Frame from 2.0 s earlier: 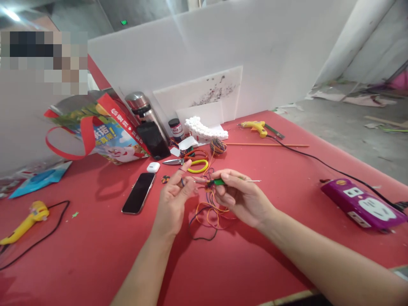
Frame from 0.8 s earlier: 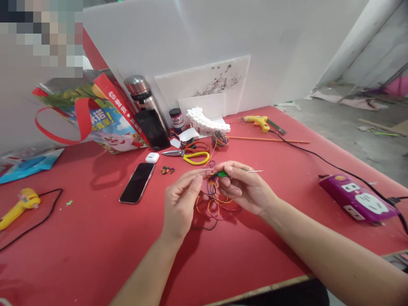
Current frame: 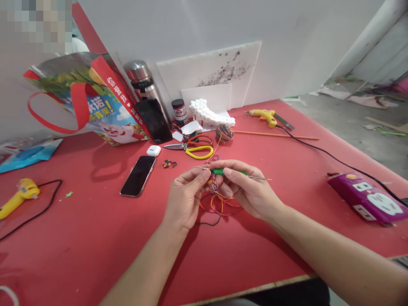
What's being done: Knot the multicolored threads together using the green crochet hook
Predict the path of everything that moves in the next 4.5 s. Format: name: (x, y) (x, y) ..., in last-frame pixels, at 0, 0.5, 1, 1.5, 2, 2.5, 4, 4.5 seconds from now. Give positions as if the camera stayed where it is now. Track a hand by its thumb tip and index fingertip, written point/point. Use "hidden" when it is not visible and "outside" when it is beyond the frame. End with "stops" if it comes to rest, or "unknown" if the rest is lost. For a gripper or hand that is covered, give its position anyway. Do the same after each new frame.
green crochet hook: (226, 173) (226, 175) (229, 175) (226, 174) (230, 178) (227, 188) (230, 182) (228, 184)
multicolored threads: (214, 195) (214, 196) (210, 192) stops
left hand: (217, 170)/(211, 175) (216, 171)/(210, 172) (209, 170)/(202, 162) (214, 170)/(205, 161) (213, 171)/(198, 152) (217, 172)/(203, 154) (203, 169)/(192, 149) (211, 170)/(196, 149)
right hand: (224, 170)/(214, 166) (223, 171)/(212, 168) (224, 172)/(213, 166) (223, 171)/(212, 165) (226, 176)/(213, 167) (221, 187)/(207, 167) (225, 183)/(210, 169) (222, 184)/(206, 172)

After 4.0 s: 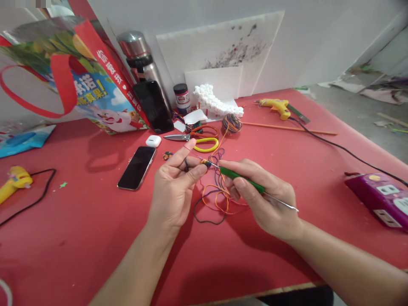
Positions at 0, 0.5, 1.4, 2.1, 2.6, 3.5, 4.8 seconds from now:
green crochet hook: (243, 181) (240, 183) (244, 187) (238, 186) (243, 184) (253, 187) (245, 196)
left hand: (209, 163)/(197, 140) (219, 166)/(201, 140) (220, 168)/(201, 140) (220, 171)/(205, 145) (216, 168)/(201, 142) (210, 167)/(197, 141) (218, 168)/(195, 138)
right hand: (236, 181)/(219, 164) (231, 182)/(214, 168) (236, 183)/(219, 171) (230, 188)/(218, 167) (234, 186)/(218, 168) (237, 184)/(218, 170) (231, 192)/(214, 169)

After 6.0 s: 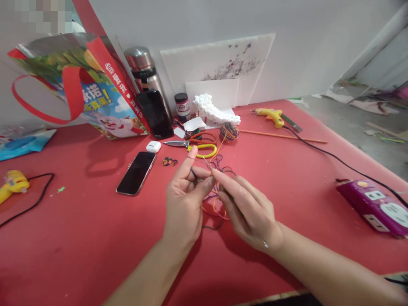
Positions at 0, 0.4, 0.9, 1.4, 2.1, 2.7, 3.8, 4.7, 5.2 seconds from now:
green crochet hook: (235, 202) (243, 197) (246, 192) (245, 189) (241, 191) (243, 193) (244, 198) (243, 196) (235, 202)
left hand: (220, 174)/(199, 145) (220, 177)/(200, 145) (218, 177)/(201, 146) (215, 174)/(197, 144) (211, 171)/(192, 139) (213, 171)/(197, 138) (206, 173)/(190, 138) (208, 175)/(193, 139) (219, 176)/(201, 144)
right hand: (223, 197)/(211, 170) (229, 195)/(212, 182) (233, 191)/(218, 182) (238, 186)/(219, 176) (231, 190)/(216, 178) (228, 192)/(213, 178) (226, 196)/(213, 181) (226, 193)/(213, 182) (222, 196)/(211, 174)

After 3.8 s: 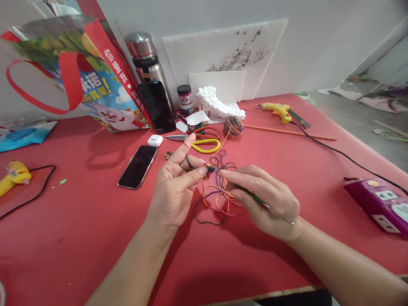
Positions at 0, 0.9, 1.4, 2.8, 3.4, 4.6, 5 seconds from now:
green crochet hook: (250, 194) (249, 192) (240, 198) (242, 201) (255, 193) (257, 191) (258, 191)
left hand: (210, 168)/(193, 131) (212, 169)/(196, 132) (223, 171)/(204, 138) (222, 172)/(204, 136) (213, 168)/(199, 134) (210, 167)/(196, 134) (208, 167)/(195, 134)
right hand: (230, 192)/(218, 176) (230, 189)/(217, 177) (227, 191)/(216, 169) (228, 193)/(218, 176) (237, 189)/(221, 182) (239, 187)/(223, 181) (240, 186)/(225, 181)

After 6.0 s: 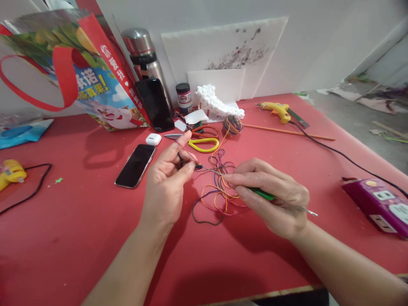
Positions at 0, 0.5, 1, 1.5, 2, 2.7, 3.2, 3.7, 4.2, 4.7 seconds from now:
green crochet hook: (258, 191) (259, 191) (259, 190) (253, 176) (253, 165) (250, 170) (253, 175) (266, 171) (270, 163) (265, 166)
multicolored threads: (215, 189) (216, 188) (216, 188) (217, 188) (219, 188) (221, 191) (224, 194) (228, 195) (231, 194) (231, 192)
left hand: (199, 161)/(193, 135) (198, 161)/(193, 136) (198, 159)/(196, 140) (204, 163)/(206, 146) (217, 167)/(216, 151) (227, 175)/(215, 149) (234, 178)/(208, 136) (235, 181)/(231, 152) (227, 171)/(227, 174) (225, 170)/(231, 177)
right hand: (239, 185)/(221, 182) (239, 184)/(221, 184) (237, 184)/(221, 184) (239, 176)/(232, 172) (248, 161)/(240, 158) (246, 163)/(238, 161) (237, 174)/(235, 171) (236, 165)/(232, 160) (248, 155)/(230, 158) (239, 157)/(230, 158)

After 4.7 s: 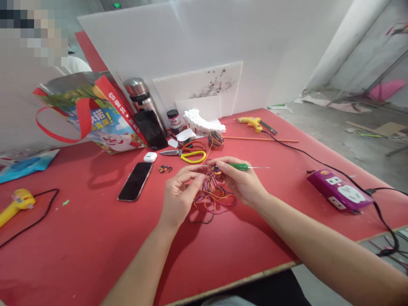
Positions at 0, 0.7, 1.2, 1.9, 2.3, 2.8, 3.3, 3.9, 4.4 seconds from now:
green crochet hook: (235, 167) (231, 186) (229, 179) (227, 179) (229, 180) (222, 186) (226, 180) (235, 177) (228, 170)
multicolored threads: (212, 190) (207, 195) (208, 193) (208, 193) (208, 193) (206, 195) (203, 192) stops
left hand: (206, 174)/(211, 178) (210, 175)/(204, 172) (209, 181)/(203, 170) (208, 177)/(200, 170) (206, 177)/(197, 164) (205, 175)/(198, 165) (199, 175)/(193, 162) (201, 188)/(203, 173) (205, 178)/(197, 165)
right hand: (214, 163)/(210, 165) (210, 179)/(199, 175) (210, 175)/(204, 174) (213, 175)/(204, 173) (213, 175)/(207, 175) (208, 183)/(199, 179) (211, 179)/(203, 176) (222, 181)/(215, 181) (220, 168)/(214, 168)

